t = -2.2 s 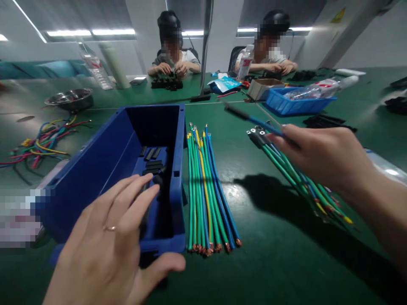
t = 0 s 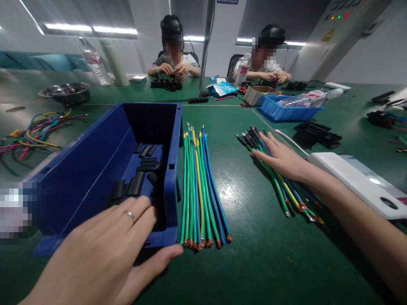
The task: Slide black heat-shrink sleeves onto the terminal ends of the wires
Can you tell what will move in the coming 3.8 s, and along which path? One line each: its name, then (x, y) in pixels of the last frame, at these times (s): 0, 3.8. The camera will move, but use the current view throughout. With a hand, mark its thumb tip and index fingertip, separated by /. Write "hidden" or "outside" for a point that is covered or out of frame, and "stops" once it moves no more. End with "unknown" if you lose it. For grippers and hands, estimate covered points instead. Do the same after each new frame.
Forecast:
right hand: (252, 151)/(259, 132) (201, 266)/(190, 192)

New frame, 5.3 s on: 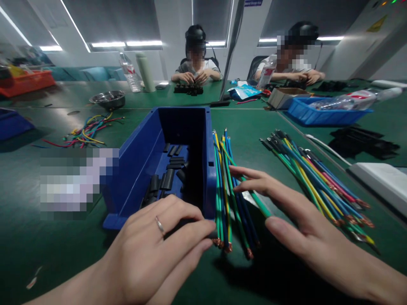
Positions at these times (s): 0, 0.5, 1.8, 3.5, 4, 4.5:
green-yellow wire with ring terminal: (251, 191) (257, 184) (274, 194) (298, 211) (287, 195) hidden
black heat-shrink sleeve: (209, 235) (210, 232) (210, 229) hidden (202, 222) (193, 213)
right hand: (256, 219)/(233, 195) (248, 213)/(244, 196) (275, 157)/(292, 174) (279, 190)/(267, 178) (279, 189)/(269, 198) unknown

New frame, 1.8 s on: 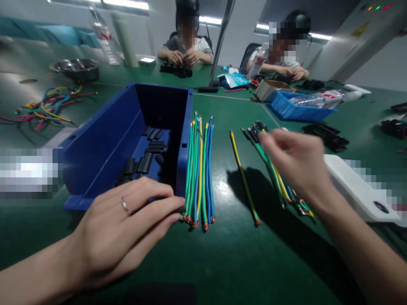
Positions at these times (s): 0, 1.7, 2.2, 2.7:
green-yellow wire with ring terminal: (244, 180) (261, 194) (250, 178) hidden
black heat-shrink sleeve: (179, 209) hidden (170, 203) (161, 195)
right hand: (249, 146)/(262, 163) (250, 176)/(241, 166) (245, 174)/(237, 183) unknown

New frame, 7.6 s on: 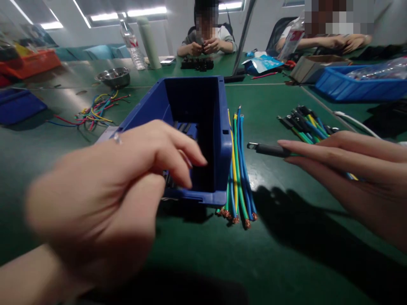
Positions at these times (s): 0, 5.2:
right hand: (298, 161)/(281, 143) (272, 237)/(240, 204)

